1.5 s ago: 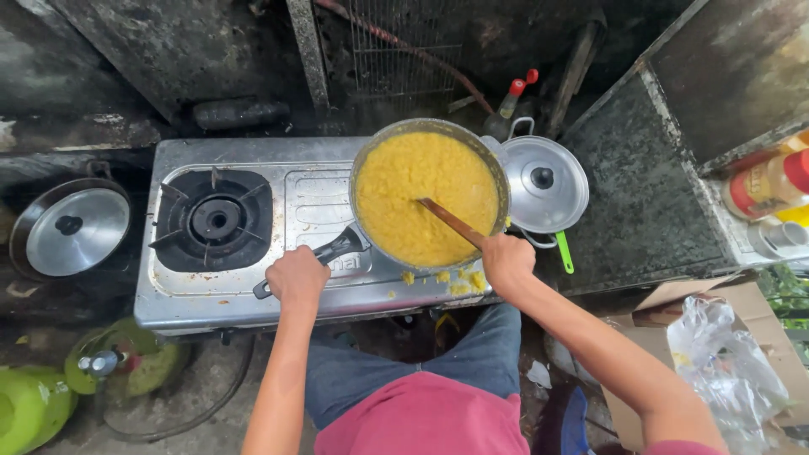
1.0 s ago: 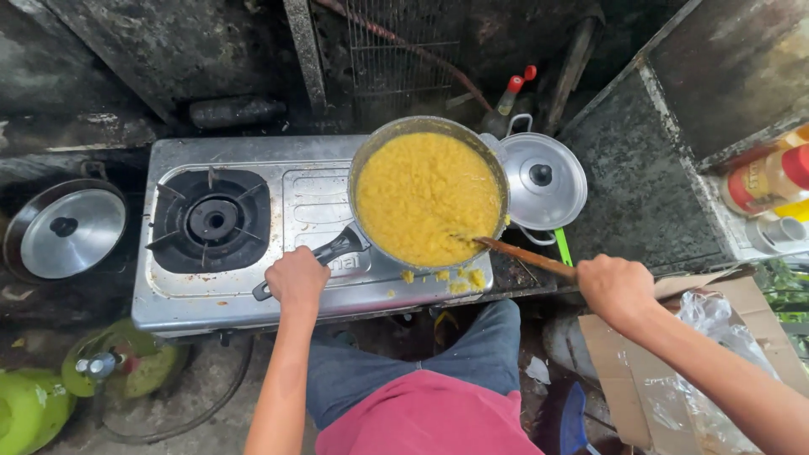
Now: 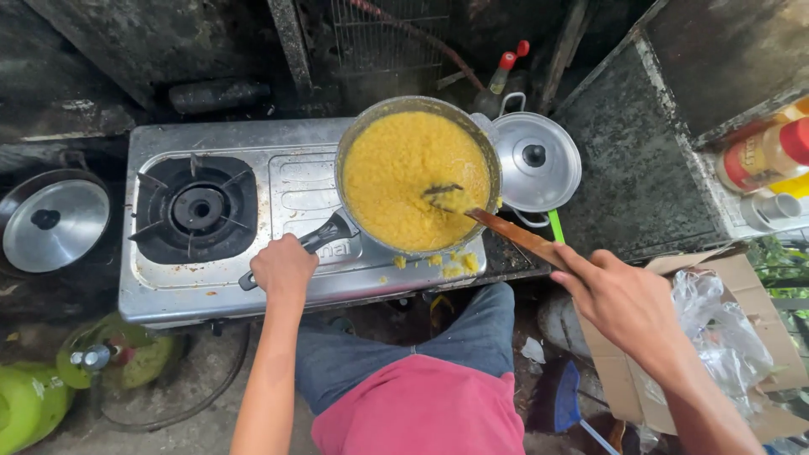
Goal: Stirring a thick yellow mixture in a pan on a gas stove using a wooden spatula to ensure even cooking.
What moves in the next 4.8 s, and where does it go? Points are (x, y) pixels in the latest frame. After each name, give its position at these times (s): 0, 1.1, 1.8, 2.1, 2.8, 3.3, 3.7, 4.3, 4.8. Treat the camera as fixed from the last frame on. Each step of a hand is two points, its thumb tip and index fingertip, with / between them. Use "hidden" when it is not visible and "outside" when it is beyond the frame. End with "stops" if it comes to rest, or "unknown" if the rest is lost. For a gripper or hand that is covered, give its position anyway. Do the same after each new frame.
wooden spatula: (516, 235) (509, 238) (501, 230) (493, 221) (502, 214) (509, 229) (544, 202) (539, 222) (466, 243)
right hand: (556, 278)/(559, 243) (535, 281)/(542, 262) (517, 255)/(532, 229) (515, 260)/(523, 208) (551, 268)/(555, 237) (563, 277)/(562, 238) (589, 233)/(587, 197) (574, 241)/(562, 206) (492, 276)/(493, 238)

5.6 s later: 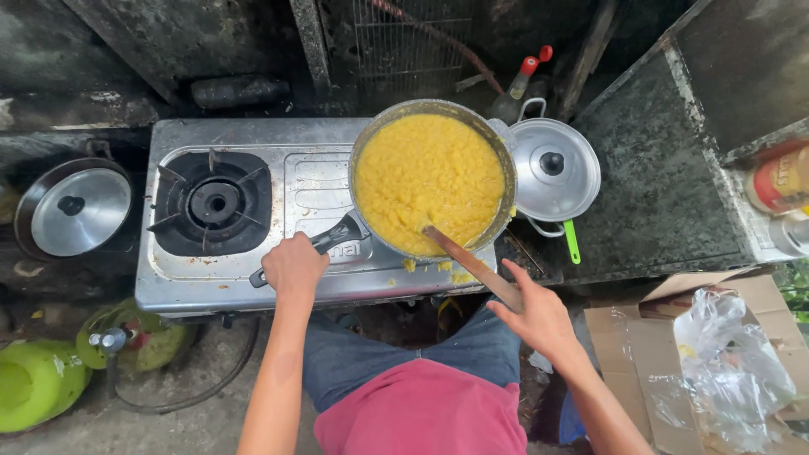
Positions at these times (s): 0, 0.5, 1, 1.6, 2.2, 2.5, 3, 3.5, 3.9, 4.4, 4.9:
wooden spatula: (466, 259) (446, 254) (441, 241) (461, 239) (464, 236) (473, 238) (529, 211) (523, 197) (500, 194) (502, 203) (553, 172)
right hand: (488, 304)/(501, 262) (464, 301)/(478, 307) (454, 302)/(466, 304) (470, 291)/(441, 304) (455, 295)/(450, 293) (466, 306)/(476, 303) (590, 272)/(606, 270) (570, 233)/(583, 225) (542, 227)/(545, 211) (575, 229)/(568, 218) (659, 193)/(647, 187)

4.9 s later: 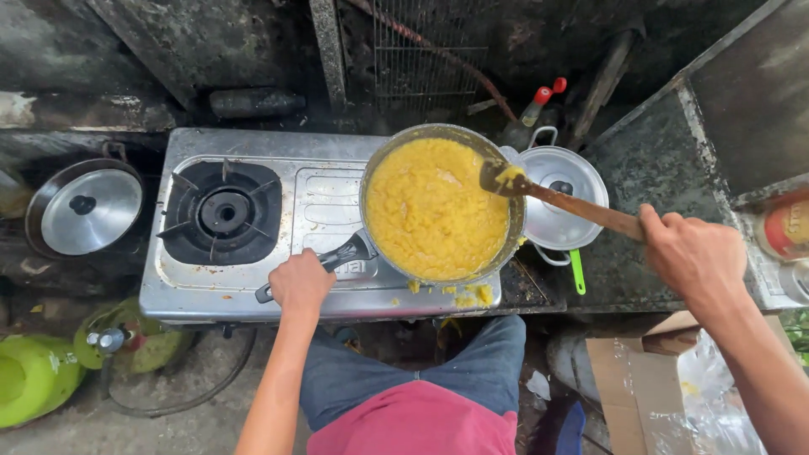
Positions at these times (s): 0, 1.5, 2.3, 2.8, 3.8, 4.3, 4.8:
wooden spatula: (564, 202) (544, 198) (487, 232) (560, 191) (461, 254) (511, 261) (526, 249)
right hand: (669, 230)/(658, 224) (615, 212)/(614, 201) (569, 246)/(558, 236) (635, 194)/(640, 199) (489, 321)/(486, 325) (555, 320)/(559, 322) (565, 286)/(574, 284)

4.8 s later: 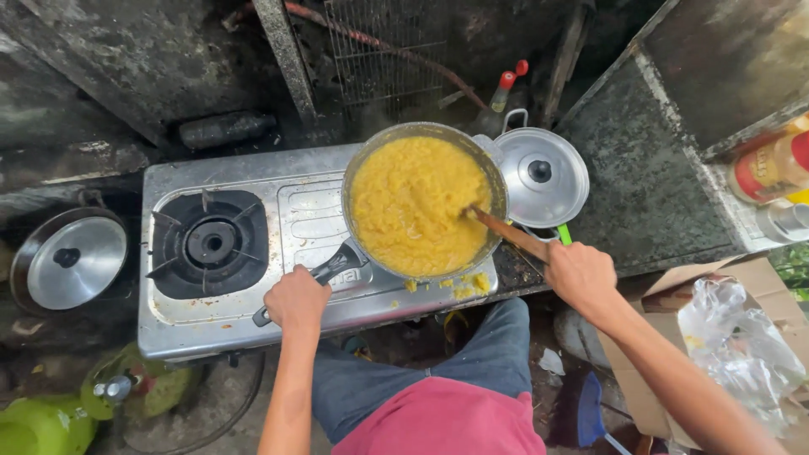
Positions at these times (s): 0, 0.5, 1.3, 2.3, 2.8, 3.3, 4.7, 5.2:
wooden spatula: (509, 233) (480, 220) (524, 243) (496, 228) (501, 213) (482, 216) (463, 251) (472, 245)
right hand: (552, 263)/(561, 260) (514, 256)/(520, 243) (579, 291)/(592, 284) (556, 255)/(553, 243) (549, 238)/(551, 239) (534, 240)/(531, 229) (493, 290)/(500, 274) (515, 291)/(504, 310)

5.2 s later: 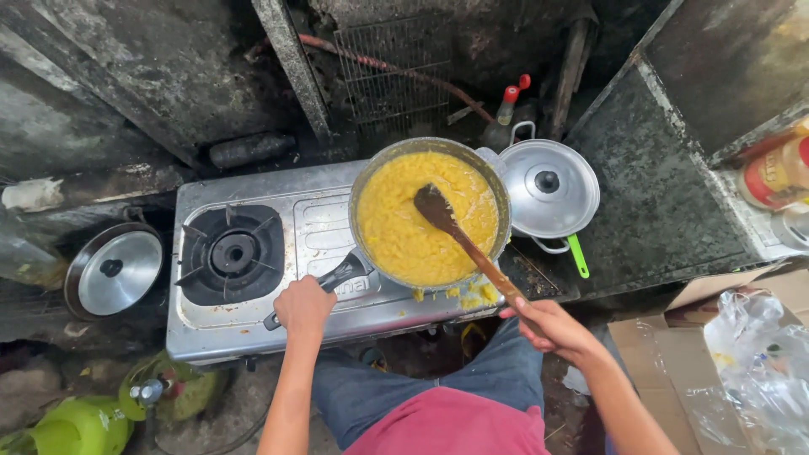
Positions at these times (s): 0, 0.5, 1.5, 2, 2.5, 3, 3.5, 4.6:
wooden spatula: (474, 253) (527, 271) (469, 251) (457, 253) (495, 242) (536, 254) (471, 270) (531, 262)
right hand: (516, 298)/(507, 317) (567, 307)/(604, 313) (488, 289)/(507, 280) (499, 312)/(499, 321) (552, 308)/(539, 293) (621, 273)/(626, 285) (511, 300)/(529, 296) (586, 299)/(625, 310)

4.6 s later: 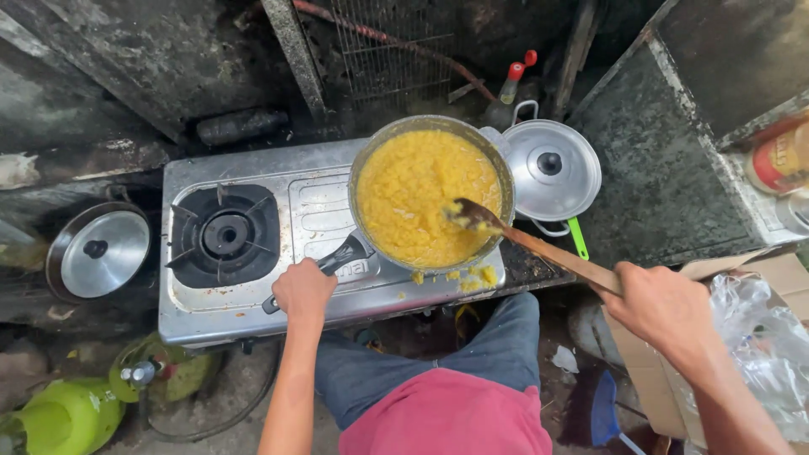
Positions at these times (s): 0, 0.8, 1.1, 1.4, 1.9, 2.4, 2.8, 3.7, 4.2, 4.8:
wooden spatula: (537, 246) (458, 227) (474, 220) (519, 233) (468, 249) (462, 255) (457, 240) (475, 238) (456, 242) (477, 238)
right hand: (593, 285)/(631, 295) (488, 284)/(496, 295) (492, 277)/(497, 297) (577, 278)/(613, 296) (501, 283)/(516, 278) (491, 293)/(501, 295) (486, 298)/(493, 311) (512, 280)/(529, 277) (481, 288)/(488, 290) (517, 287)/(506, 306)

